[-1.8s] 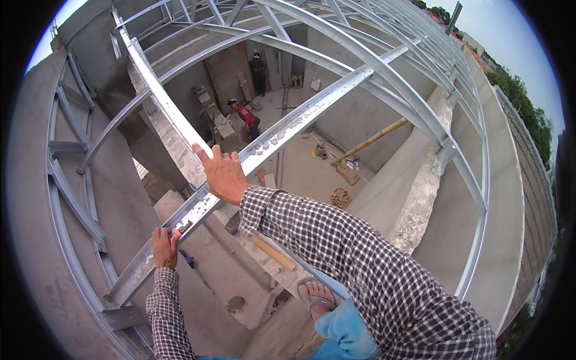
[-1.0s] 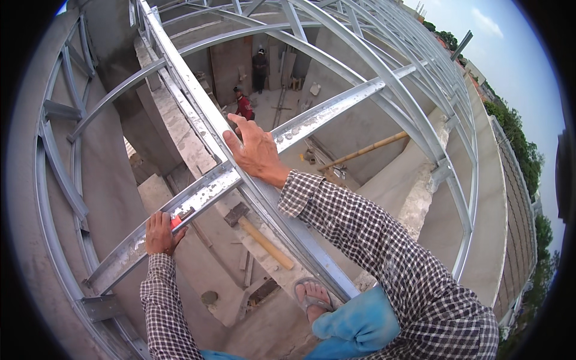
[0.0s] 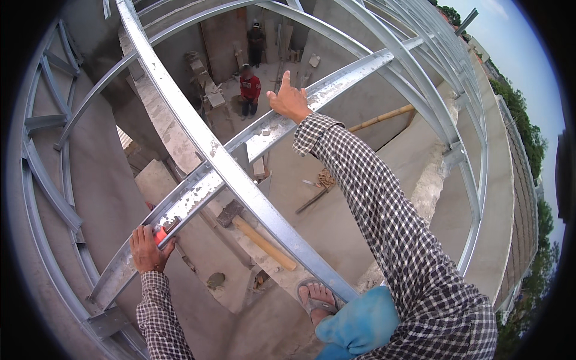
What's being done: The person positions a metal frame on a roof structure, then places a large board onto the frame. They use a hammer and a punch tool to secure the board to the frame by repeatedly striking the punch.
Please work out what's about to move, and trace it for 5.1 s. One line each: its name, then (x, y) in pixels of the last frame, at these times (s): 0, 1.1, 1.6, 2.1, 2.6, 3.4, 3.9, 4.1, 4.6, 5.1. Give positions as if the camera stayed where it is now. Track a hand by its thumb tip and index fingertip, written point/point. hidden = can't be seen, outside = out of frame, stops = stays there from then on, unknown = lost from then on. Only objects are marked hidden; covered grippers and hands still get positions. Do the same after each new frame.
left hand: (170, 241)/(152, 231) (169, 238)/(150, 226) (169, 240)/(152, 229) (171, 239)/(152, 228) (169, 238)/(144, 218) stops
right hand: (272, 96)/(290, 75) (275, 99)/(286, 78) (274, 95)/(286, 76) (271, 79)/(283, 59) (258, 111)/(270, 89) (263, 111)/(269, 98) (266, 110)/(268, 103) (266, 109)/(268, 103) (266, 111)/(269, 98) (271, 106)/(279, 84)

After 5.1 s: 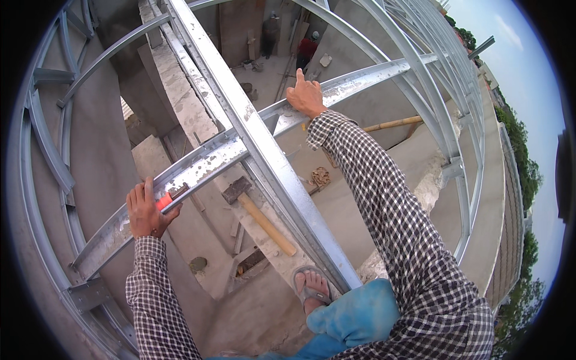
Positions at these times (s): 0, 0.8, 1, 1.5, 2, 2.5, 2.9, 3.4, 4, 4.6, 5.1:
left hand: (171, 207)/(149, 178) (170, 211)/(147, 179) (168, 211)/(146, 180) (169, 214)/(147, 182) (169, 214)/(146, 183) (170, 214)/(147, 183) (170, 215)/(147, 183) (170, 216)/(146, 185) (171, 216)/(147, 186) (167, 218)/(144, 188) (167, 220)/(143, 189)
right hand: (291, 90)/(301, 71) (288, 89)/(300, 68) (289, 81)/(300, 61) (289, 65)/(294, 47) (292, 76)/(299, 56) (294, 94)/(299, 77) (293, 94)/(297, 81) (285, 92)/(290, 94) (286, 94)/(295, 102) (285, 96)/(294, 103) (284, 98)/(289, 103)

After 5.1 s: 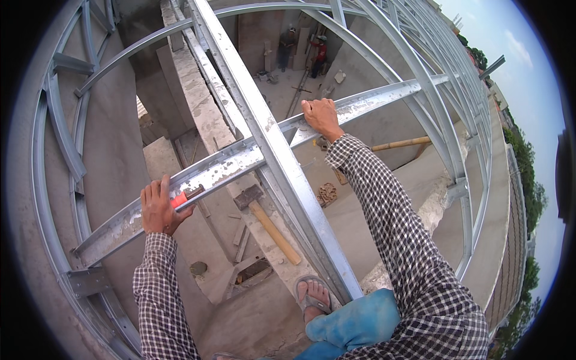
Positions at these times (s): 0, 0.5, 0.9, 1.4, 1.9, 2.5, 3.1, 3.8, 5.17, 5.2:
left hand: (186, 208)/(165, 177) (185, 211)/(163, 180) (192, 211)/(167, 179) (162, 221)/(130, 192) (155, 216)/(124, 196) (135, 184)/(111, 170) (140, 200)/(126, 192) (140, 200)/(131, 203) (161, 220)/(125, 194) (161, 220)/(126, 193)
right hand: (304, 103)/(308, 109) (300, 103)/(305, 110) (251, 85)/(257, 83) (235, 104)/(244, 90) (239, 105)/(247, 95) (244, 105)/(251, 93) (236, 108)/(241, 96) (240, 106)/(245, 96) (232, 105)/(238, 92) (232, 104)/(239, 92)

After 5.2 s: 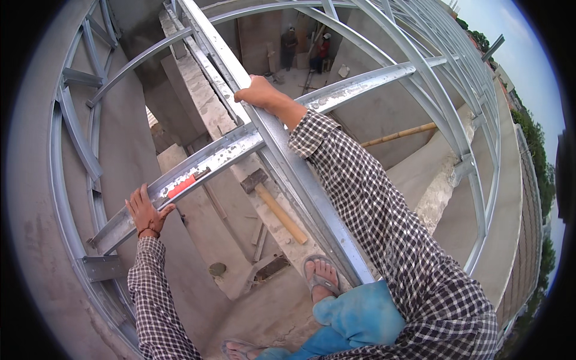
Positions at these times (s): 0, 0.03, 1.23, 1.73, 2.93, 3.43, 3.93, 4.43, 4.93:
left hand: (176, 207)/(143, 185) (176, 207)/(144, 185) (183, 199)/(149, 178) (177, 204)/(145, 182) (179, 206)/(148, 181) (177, 199)/(148, 176) (157, 202)/(131, 186) (164, 201)/(136, 183) (162, 202)/(135, 184)
right hand: (234, 98)/(240, 88) (234, 98)/(240, 88) (245, 94)/(248, 84) (235, 95)/(241, 84) (237, 94)/(245, 84) (240, 90)/(249, 82) (250, 78)/(260, 79) (257, 76)/(268, 75) (246, 73)/(255, 50)

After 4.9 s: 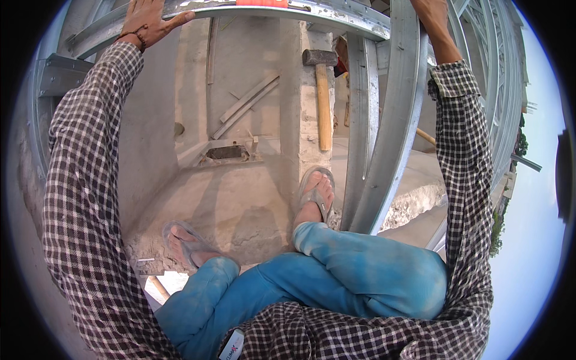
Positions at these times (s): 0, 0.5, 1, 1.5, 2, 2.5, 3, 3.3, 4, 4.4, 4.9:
large plywood board with wooden battens: (253, 66) (253, 66) (253, 66) (253, 66) (253, 66) (234, 80) (217, 82) (151, 114) hidden hidden hidden
left hand: (183, 19)/outside (196, 27)/outside (224, 125)/(212, 114) (241, 123)/(223, 113) (258, 102)/(233, 102) (243, 107)/(221, 108) (235, 126)/(227, 124) (216, 142)/(210, 141) (148, 299)/(138, 282) outside unknown
right hand: outside outside outside outside (421, 2)/outside (442, 27)/(445, 5) outside outside outside (113, 249)/(44, 205) (195, 358)/(161, 344)

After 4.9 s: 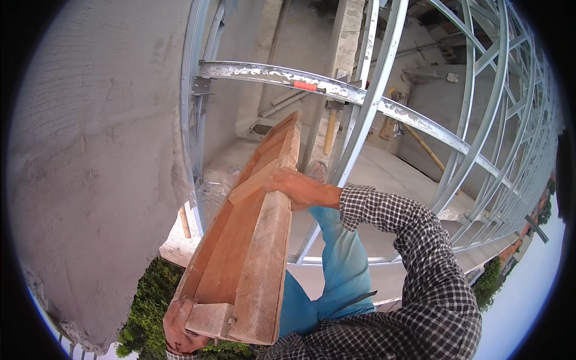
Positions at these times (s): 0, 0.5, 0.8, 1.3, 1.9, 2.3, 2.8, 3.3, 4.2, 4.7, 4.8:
large plywood board with wooden battens: (245, 236) (254, 275) (278, 279) (292, 214) (282, 234) (271, 247) (271, 167) (267, 85) (369, 80) (363, 64) (366, 67)
left hand: (214, 323)/(193, 302) outside/(187, 350) (248, 233)/(219, 214) (271, 238)/(251, 220) (246, 334)/(222, 316) (238, 346)/(220, 331) outside/(209, 359) (191, 312)/(170, 276) (210, 99)/(195, 103) (203, 66)/(187, 73) (217, 60)/(201, 68)
right hand: (278, 205)/(269, 192) (275, 249)/(258, 240) (245, 284)/(229, 277) (227, 328)/(208, 317) (281, 214)/(266, 205) (273, 279)/(258, 270) (333, 191)/(364, 154) (269, 222)/(252, 221) (305, 117)/(298, 131) (308, 91)/(298, 100) (317, 85)/(313, 97)

